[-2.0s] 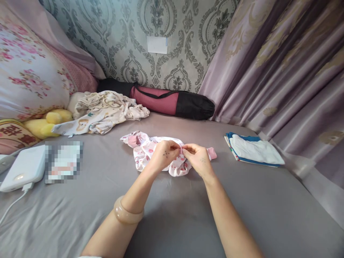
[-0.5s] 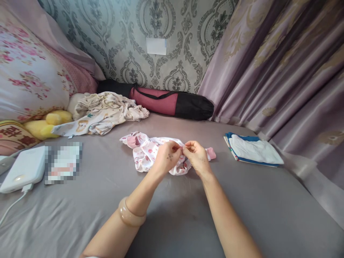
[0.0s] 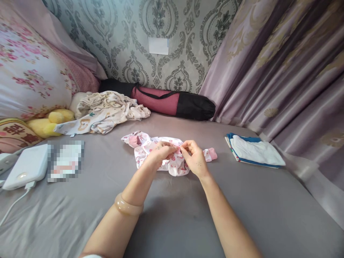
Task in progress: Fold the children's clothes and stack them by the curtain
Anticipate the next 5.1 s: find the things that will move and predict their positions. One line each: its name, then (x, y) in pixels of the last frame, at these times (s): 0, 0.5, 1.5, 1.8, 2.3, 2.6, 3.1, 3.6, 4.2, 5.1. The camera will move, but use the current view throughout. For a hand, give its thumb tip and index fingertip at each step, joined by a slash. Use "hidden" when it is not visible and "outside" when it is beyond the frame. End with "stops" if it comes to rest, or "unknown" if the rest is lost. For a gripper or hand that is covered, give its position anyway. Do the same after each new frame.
pink patterned child's shirt: (164, 154) (164, 154) (164, 155) (163, 156) (170, 159) (169, 168) (175, 168) (177, 165) (198, 98) (178, 169)
left hand: (178, 149)/(177, 153) (177, 149)/(180, 151) (164, 136)/(164, 134) (140, 145)/(149, 139) (133, 154)/(132, 153) (144, 169)/(143, 173) (157, 173)/(156, 173) (151, 140)/(150, 140) (160, 49)/(162, 53) (182, 122)/(179, 126)
right hand: (181, 148)/(183, 147) (182, 148)/(185, 146) (193, 152)/(191, 150) (182, 164)/(185, 165) (208, 149)/(206, 145) (207, 170)/(207, 165) (206, 170)/(202, 165) (216, 153)/(212, 150) (276, 62)/(267, 63) (221, 160)/(224, 165)

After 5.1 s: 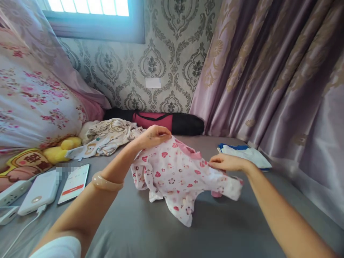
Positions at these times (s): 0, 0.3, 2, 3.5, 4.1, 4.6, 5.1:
pink patterned child's shirt: (173, 174) (172, 178) (172, 178) (182, 132) (188, 131) (191, 131) (180, 176)
left hand: (172, 138)/(171, 141) (177, 145)/(177, 149) (178, 153)/(174, 154) (152, 101)/(146, 101) (154, 101)/(155, 101) (148, 91)/(145, 89) (154, 124)/(151, 126)
right hand: (209, 165)/(213, 171) (194, 155)/(190, 150) (189, 152)/(187, 153) (230, 108)/(228, 109) (235, 105)/(232, 106) (250, 103)/(242, 105) (215, 128)/(218, 132)

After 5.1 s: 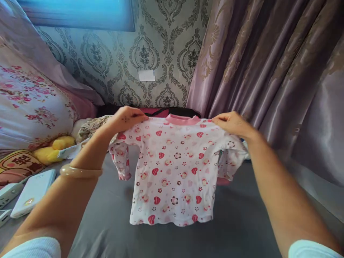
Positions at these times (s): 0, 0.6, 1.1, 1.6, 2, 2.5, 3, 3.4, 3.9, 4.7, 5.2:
pink patterned child's shirt: (176, 171) (172, 172) (171, 174) (172, 169) (170, 169) (171, 170) (169, 170) (171, 170) (171, 170) (173, 172) (173, 173)
left hand: (147, 118)/(145, 120) (154, 138)/(151, 140) (153, 141)/(150, 144) (146, 157)/(142, 160) (140, 181)/(135, 191) (148, 182)/(141, 189) (142, 183)/(137, 185) (158, 169)/(159, 168) (167, 164)/(161, 155) (186, 153)/(189, 151) (178, 146)/(180, 146)
right hand: (211, 120)/(215, 125) (194, 138)/(192, 139) (189, 142)/(190, 144) (197, 161)/(195, 164) (201, 194)/(200, 185) (206, 190)/(196, 182) (206, 196)/(194, 191) (186, 168)/(181, 167) (177, 169)/(180, 160) (217, 162)/(218, 167) (227, 158)/(228, 159)

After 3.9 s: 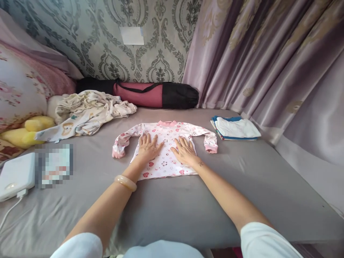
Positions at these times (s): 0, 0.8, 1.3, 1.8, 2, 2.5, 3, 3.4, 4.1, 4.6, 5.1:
left hand: (162, 144)/(155, 135) (181, 133)/(184, 131) (173, 125)/(175, 126) (145, 125)/(145, 125) (144, 123)/(146, 122) (144, 122)/(145, 119) (163, 128)/(161, 123) (179, 124)/(181, 127) (190, 128)/(190, 125) (193, 129)/(190, 125) (187, 133)/(188, 132)
right hand: (172, 149)/(175, 140) (213, 141)/(214, 145) (223, 137)/(224, 137) (177, 122)/(175, 121) (175, 123)/(175, 123) (178, 121)/(176, 118) (172, 126)/(173, 122) (234, 128)/(236, 129) (234, 121)/(236, 121) (232, 125)/(237, 123) (235, 121)/(240, 119)

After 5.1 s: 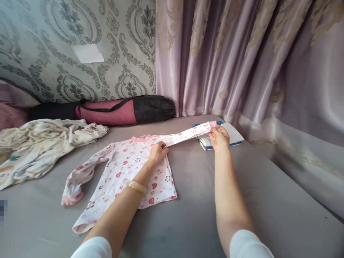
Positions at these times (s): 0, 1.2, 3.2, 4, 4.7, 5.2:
pink patterned child's shirt: (137, 173) (138, 173) hidden (144, 172) stops
left hand: (165, 149)/(166, 148) (167, 126)/(167, 129) unknown
right hand: (212, 129)/(217, 126) (206, 124)/(207, 120) (169, 164)/(171, 164) (162, 149)/(160, 145) (160, 133)/(158, 133) (160, 136)/(158, 133)

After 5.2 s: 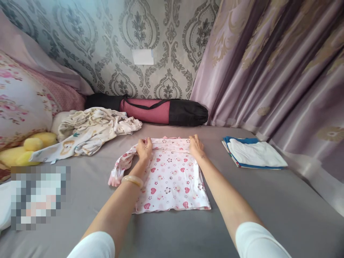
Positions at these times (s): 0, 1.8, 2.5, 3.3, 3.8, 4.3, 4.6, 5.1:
right hand: (192, 142)/(188, 138) (159, 149)/(157, 143) (143, 154)/(146, 146) (142, 153)/(143, 148) (141, 152)/(141, 153) (141, 155)/(140, 157) (149, 144)/(147, 146) (151, 145)/(148, 140)

